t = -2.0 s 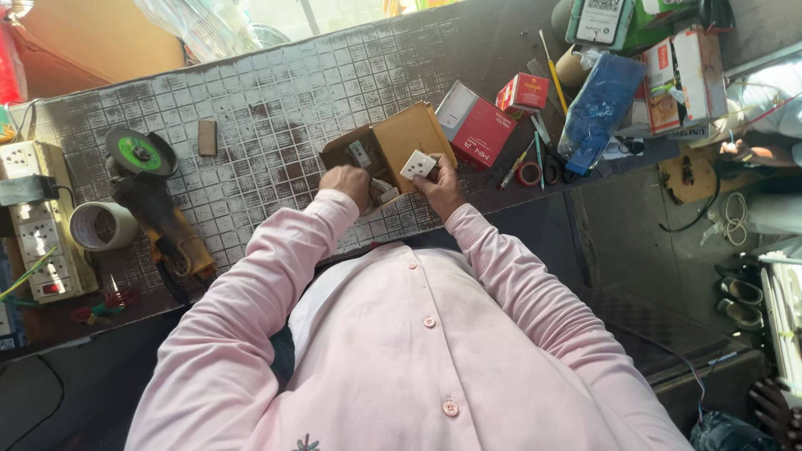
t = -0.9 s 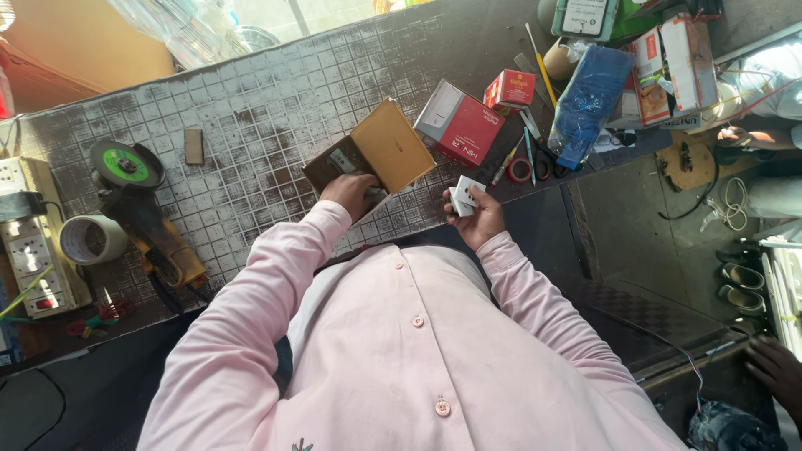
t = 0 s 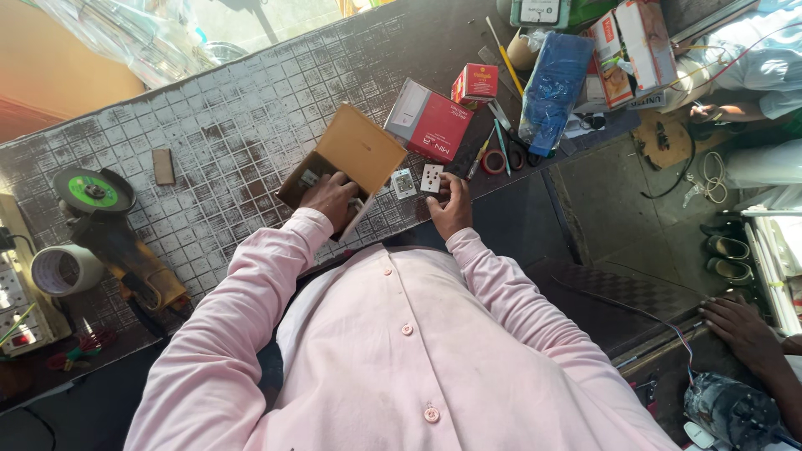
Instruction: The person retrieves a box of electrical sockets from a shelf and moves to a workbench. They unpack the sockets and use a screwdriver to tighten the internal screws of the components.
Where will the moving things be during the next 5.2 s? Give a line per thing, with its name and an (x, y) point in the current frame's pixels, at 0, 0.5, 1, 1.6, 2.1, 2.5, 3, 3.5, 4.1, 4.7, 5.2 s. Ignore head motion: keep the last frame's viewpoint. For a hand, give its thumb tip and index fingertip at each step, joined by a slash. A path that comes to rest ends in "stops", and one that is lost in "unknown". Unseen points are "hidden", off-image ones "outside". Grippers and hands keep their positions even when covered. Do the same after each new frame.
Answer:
open brown cardboard box with white flap: (338, 167) (338, 167) (338, 167) (338, 167) (364, 138) (366, 128) (371, 112) (369, 23) stops
white square socket: (432, 178) (446, 142) stops
narrow white switch: hidden (343, 156) (394, 109) (449, 69) (477, 55) (464, 56) (451, 60) outside outside (474, 111) (459, 90)
narrow white switch: hidden hidden hidden hidden hidden hidden hidden (371, 116) (386, 112) (416, 176) (370, 147)
left hand: (349, 207)/(357, 191) (336, 175)/(334, 150) (348, 164)/(351, 142) (366, 176)/(378, 166) (387, 157)/(382, 155) (384, 144)/(376, 140) (390, 143)/(384, 135) (362, 119)/(382, 112) (388, 123)/(395, 110) (419, 178)/(424, 175) (371, 143)/(376, 139)
right hand: (427, 196)/(439, 170) (409, 183)/(408, 171) (395, 148)/(386, 145) (442, 151)/(426, 138) (450, 144)/(441, 137) (449, 138)/(450, 136) (440, 136)/(442, 135) (437, 120)/(432, 119) (400, 116)/(405, 122) (453, 151)/(447, 148) (443, 131)/(441, 124)

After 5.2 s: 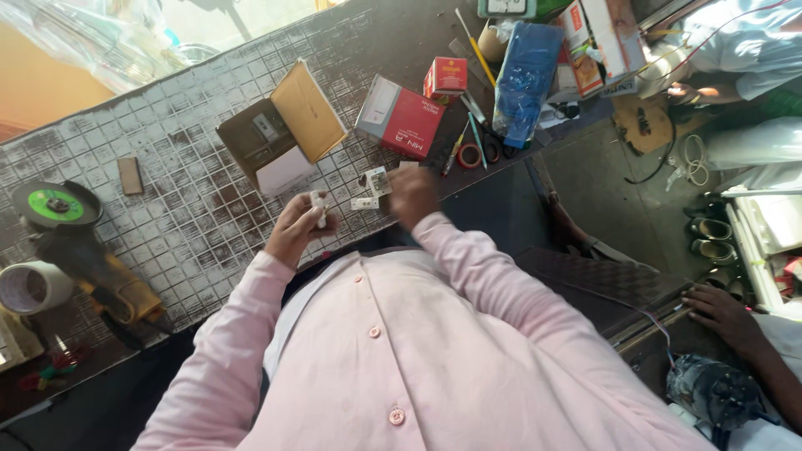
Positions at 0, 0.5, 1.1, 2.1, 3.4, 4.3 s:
narrow white switch: (318, 208) (331, 187) (332, 202) (337, 206) (351, 204) (349, 222)
small yellow tester screwdriver: (455, 149) (439, 172) (402, 227) (408, 231) (422, 236) (406, 258)
left hand: (318, 207)/(325, 198) (350, 201)/(356, 168) (355, 224)/(355, 154) (361, 229)/(366, 157) (366, 235)/(378, 153) (360, 244)/(381, 181)
right hand: (394, 180)/(391, 174) (446, 139)/(461, 102) (428, 244)/(430, 230) (431, 239)/(428, 237) (444, 243)/(437, 238) (430, 270)/(419, 246)

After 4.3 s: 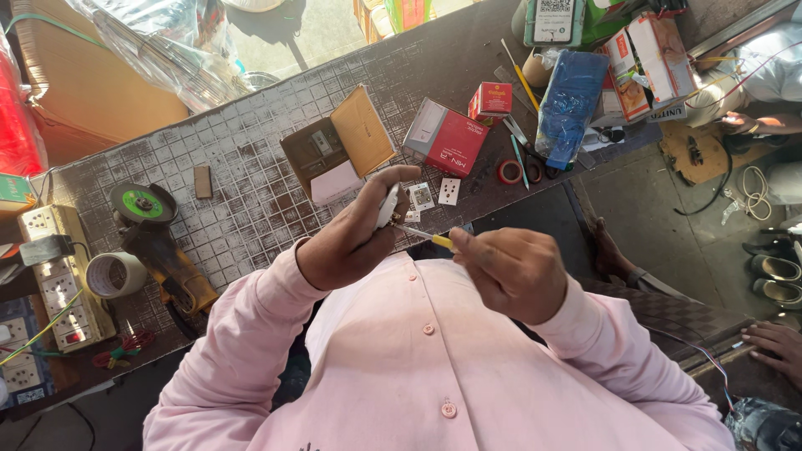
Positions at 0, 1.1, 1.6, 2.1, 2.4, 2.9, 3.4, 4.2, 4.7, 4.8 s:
narrow white switch: (412, 217) (411, 196) (423, 196) (405, 203) (406, 203) stops
narrow white switch: (390, 205) (399, 198) (403, 211) (391, 222) (392, 223) hidden hidden hidden hidden hidden
small yellow tester screwdriver: (440, 241) (476, 231) (465, 214) (460, 231) (463, 236) (460, 237) (460, 242) (455, 244) (454, 239) (455, 238)
left hand: (397, 228)/(420, 169) (415, 209)/(403, 197) (429, 210)/(429, 182) (421, 214)/(407, 185) (423, 213)/(411, 182) (425, 218)/(411, 182) (424, 220)/(414, 185) (429, 217)/(409, 192) (425, 213)/(413, 188) (425, 213)/(414, 186)
right hand: (461, 257)/(452, 230) (475, 244)/(479, 229) (465, 226)/(469, 204) (464, 247)/(469, 223) (467, 252)/(471, 228) (467, 254)/(471, 230) (462, 258)/(471, 236) (460, 260)/(465, 238) (475, 258)/(464, 240) (477, 255)/(464, 239)

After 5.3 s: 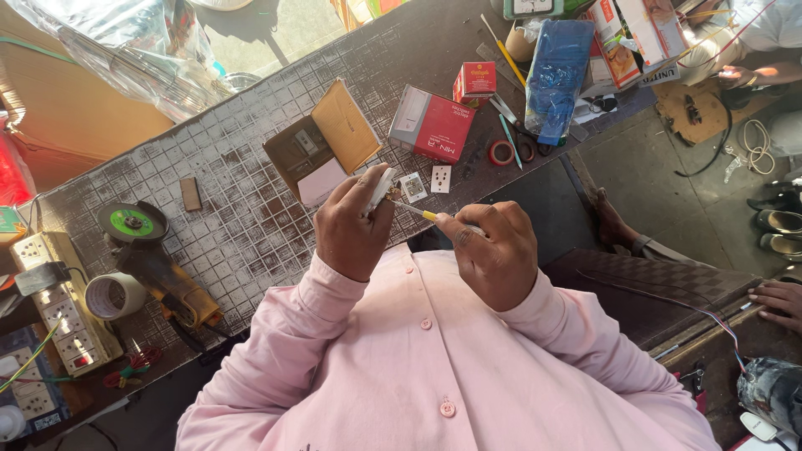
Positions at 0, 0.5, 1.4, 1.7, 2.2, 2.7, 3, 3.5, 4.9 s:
white square socket: (441, 179) (441, 179) (441, 179) (441, 179) (441, 179) (440, 176) (423, 180) hidden hidden
narrow white switch: (380, 189) (383, 183) (387, 179) (387, 179) (318, 220) (297, 228) (299, 219) stops
small yellow tester screwdriver: (430, 215) (432, 213) (434, 215) (430, 219) (489, 194) (447, 177) (430, 188) (441, 184) (491, 134)
left hand: (394, 192)/(384, 164) (395, 189)/(387, 160) (394, 186)/(388, 158) (390, 186)/(387, 158) (321, 226)/(311, 212) (306, 238)/(306, 213) (384, 229)/(387, 210) (409, 197)/(421, 172) (350, 161)/(341, 140)
right hand: (454, 231)/(439, 217) (443, 230)/(443, 207) (442, 232)/(446, 207) (440, 231)/(439, 215) (490, 211)/(496, 197) (434, 181)/(451, 171) (418, 194)/(432, 178) (432, 186)/(433, 171) (475, 128)/(476, 122)

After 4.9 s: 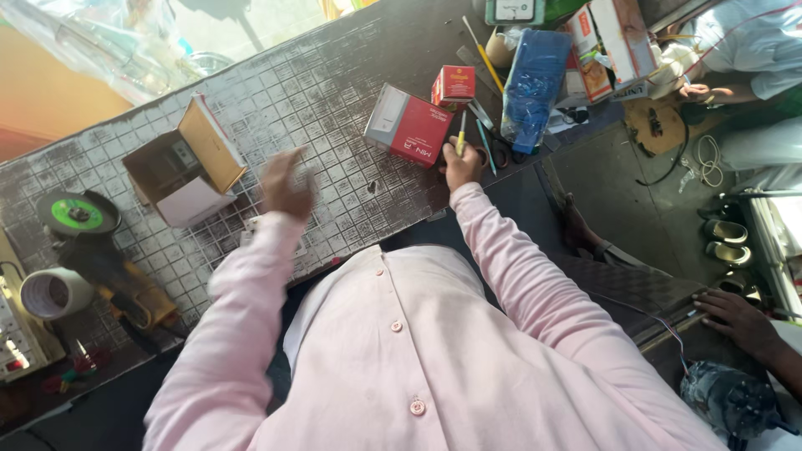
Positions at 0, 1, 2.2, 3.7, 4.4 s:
small yellow tester screwdriver: (460, 142) (417, 174) (414, 167) (441, 135) hidden
red and grey cardboard box: (409, 125) (360, 192) (364, 183) (370, 173) (371, 179)
left hand: (313, 163)/(305, 141) (315, 188)/(325, 194) (353, 215)/(316, 172) (347, 158)/(358, 141) (346, 160)/(366, 153)
right hand: (444, 135)/(446, 129) (407, 183)/(398, 181) (407, 168)/(406, 154) (433, 134)/(440, 115) (374, 136)/(377, 133)

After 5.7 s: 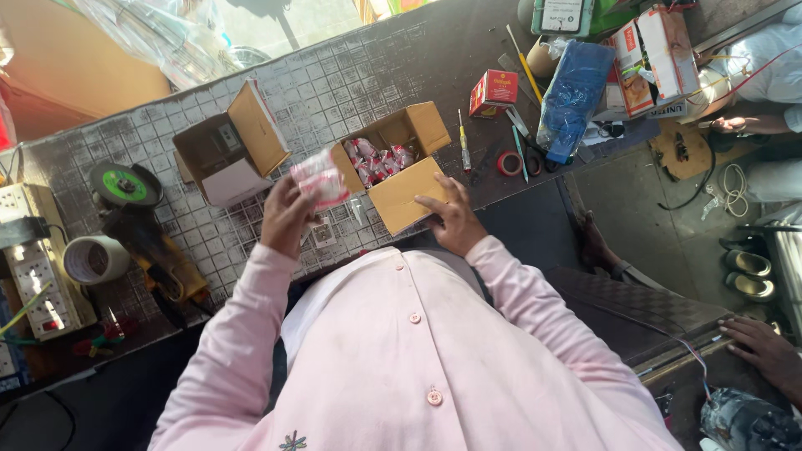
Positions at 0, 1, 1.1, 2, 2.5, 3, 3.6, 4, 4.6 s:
red and grey cardboard box: (388, 163) (336, 106) stops
clear and red plastic wrapper: (321, 179) (417, 197) (414, 196) (391, 176) (385, 191) (375, 235) (369, 240) (369, 239) hidden
white socket with metal terminals: (318, 177) (422, 190) (419, 188) (417, 189) (421, 183) (433, 157) (448, 159) (439, 147) (447, 145)
left hand: (316, 191)/(310, 173) (406, 198)/(404, 184) (406, 189)/(410, 182) (372, 168)/(379, 163) (353, 167)/(364, 175) (352, 192)/(357, 201) (343, 195)/(349, 205) (343, 222)/(336, 207) (408, 179)/(399, 157)
right hand: (436, 219)/(421, 198) (411, 197)/(416, 172) (409, 196)/(415, 169) (409, 184)/(405, 159) (409, 177)/(408, 163) (423, 174)/(423, 144) (438, 145)/(443, 133) (435, 154)/(436, 135) (416, 183)/(418, 167)

